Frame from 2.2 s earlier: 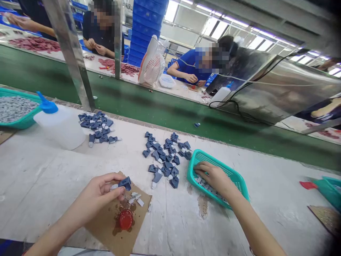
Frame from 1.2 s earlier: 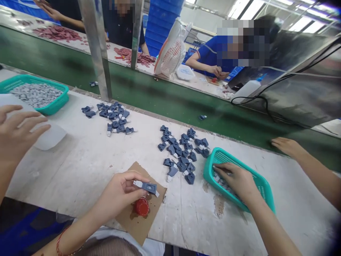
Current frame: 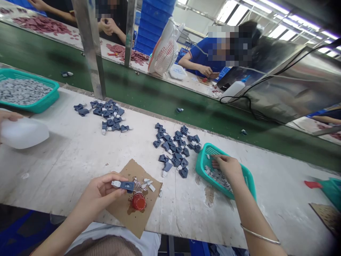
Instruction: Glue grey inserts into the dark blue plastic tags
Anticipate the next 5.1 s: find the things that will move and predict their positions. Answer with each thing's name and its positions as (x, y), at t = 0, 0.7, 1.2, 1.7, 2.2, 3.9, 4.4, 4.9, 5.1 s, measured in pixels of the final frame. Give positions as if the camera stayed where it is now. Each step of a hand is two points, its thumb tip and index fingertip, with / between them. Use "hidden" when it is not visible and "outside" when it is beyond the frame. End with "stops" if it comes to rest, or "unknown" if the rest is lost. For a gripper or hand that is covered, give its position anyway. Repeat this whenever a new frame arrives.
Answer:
dark blue plastic tag: (126, 186) (116, 187) (114, 197) (119, 200) (118, 204) (157, 99) (164, 93) stops
dark blue plastic tag: (180, 110) (180, 110) (180, 110) (180, 110) (180, 110) (180, 110) (144, 87) (180, 91) (194, 103)
dark blue plastic tag: (244, 132) (244, 132) (244, 132) (244, 132) (244, 132) (244, 132) (244, 132) (244, 132) (226, 106)
small grey insert: hidden (181, 173) (139, 201) (133, 201) (130, 204) hidden hidden hidden hidden
left hand: (127, 187)/(128, 182) (120, 189)/(122, 184) (119, 197)/(119, 192) (125, 202)/(124, 195) (126, 205)/(125, 201) (150, 101)/(148, 100) (132, 90)/(128, 86) (172, 96)/(168, 95) (185, 108)/(181, 107)
right hand: (210, 155)/(210, 155) (182, 175)/(183, 174) (141, 200)/(137, 208) (137, 200)/(133, 203) (132, 206)/(128, 209) unknown

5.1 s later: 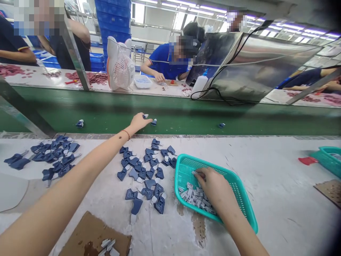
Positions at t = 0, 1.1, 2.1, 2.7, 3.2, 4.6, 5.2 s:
dark blue plastic tag: (145, 116) (77, 182) outside outside outside outside outside
dark blue plastic tag: (154, 122) (138, 140) stops
small grey insert: (194, 173) (169, 241) (168, 240) (165, 242) (160, 246) (173, 214) (149, 246)
left hand: (148, 119)/(146, 118) (115, 162)/(117, 163) outside/(55, 246) outside outside outside outside
right hand: (197, 172)/(196, 174) (173, 243)/(169, 244) (169, 243)/(173, 235) (167, 248)/(169, 235) (162, 254)/(163, 251) (173, 217)/(171, 213) (153, 242)/(151, 238)

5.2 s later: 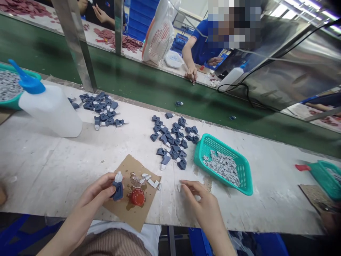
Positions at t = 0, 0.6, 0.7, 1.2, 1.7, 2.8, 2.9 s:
dark blue plastic tag: (118, 189) (117, 189) (117, 189) (121, 192) (116, 193) (127, 201) (129, 201)
small grey insert: (180, 186) (178, 187) (177, 187) (160, 192) (136, 196) (134, 203) (135, 203)
left hand: (117, 182)/(119, 175) (114, 183)/(117, 175) (115, 183)/(118, 176) (118, 189)/(122, 180) (117, 191)/(122, 185) (131, 201)/(127, 194) (132, 201)/(129, 194)
right hand: (184, 183)/(180, 182) (179, 191)/(178, 185) (179, 191)/(178, 187) (164, 194)/(162, 193) (141, 199)/(136, 200) (139, 192)/(134, 186) (139, 187)/(131, 183)

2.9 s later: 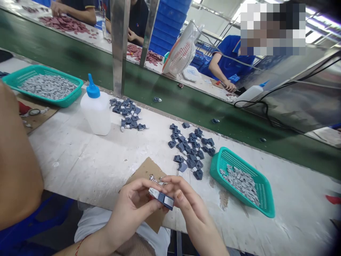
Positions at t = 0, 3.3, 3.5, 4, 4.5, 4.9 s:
dark blue plastic tag: (163, 198) (156, 87) (156, 87) hidden hidden hidden
dark blue plastic tag: hidden (175, 117) (189, 123) (209, 155) (256, 233) (156, 180)
small grey insert: hidden hidden hidden hidden (239, 173) (199, 196)
left hand: (165, 199)/(162, 193) (182, 120)/(181, 121) (204, 125)/(200, 129) unknown

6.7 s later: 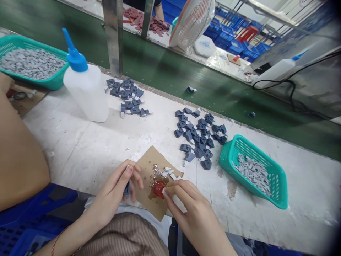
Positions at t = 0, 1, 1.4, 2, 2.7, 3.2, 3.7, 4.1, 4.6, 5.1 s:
dark blue plastic tag: (127, 185) (151, 187) (152, 187) (158, 187) (191, 184) (193, 79) (213, 63) stops
dark blue plastic tag: (191, 90) (191, 90) (191, 90) (191, 90) (191, 90) (191, 90) (166, 52) (181, 49) (222, 81) (233, 122)
dark blue plastic tag: (251, 114) (251, 114) (251, 114) (251, 114) (251, 114) (251, 114) (251, 114) (251, 114) (292, 71) hidden
left hand: (134, 165)/(140, 175) (153, 187)/(161, 183) (153, 186)/(161, 182) (161, 188)/(168, 183) (182, 184)/(188, 184) (174, 89)/(172, 88) (155, 67)/(152, 61) (164, 62)/(159, 58) (198, 90)/(195, 87) (202, 128)/(202, 127)
right hand: (169, 193)/(164, 196) (167, 192)/(162, 194) (166, 192)/(159, 190) (165, 181)/(158, 170) (182, 175)/(169, 165) unknown

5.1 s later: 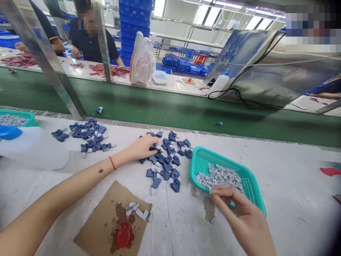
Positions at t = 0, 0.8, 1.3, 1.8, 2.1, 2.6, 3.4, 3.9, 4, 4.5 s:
dark blue plastic tag: (153, 147) (103, 193) (78, 216) (74, 219) (71, 223) (71, 235) (48, 238) (47, 241) (48, 243) (49, 251)
small grey insert: (212, 192) (184, 215) (184, 214) (181, 213) (175, 211) (171, 212) (112, 238) (109, 238) (109, 237) (91, 241)
left hand: (157, 150)/(157, 149) (114, 178)/(110, 195) (90, 201)/(90, 219) (92, 211)/(101, 205) (88, 212)/(98, 206) (92, 225)/(97, 217) (86, 233)/(99, 215) (84, 232)/(94, 218) (87, 235)/(93, 221) (96, 239)/(95, 230)
right hand: (211, 192)/(211, 195) (185, 220)/(188, 213) (186, 219)/(186, 208) (181, 217)/(184, 214) (174, 214)/(178, 213) (170, 216)/(174, 214) (115, 242)/(111, 241) (113, 242)/(108, 245) (114, 242)/(109, 243) (97, 243)/(90, 246)

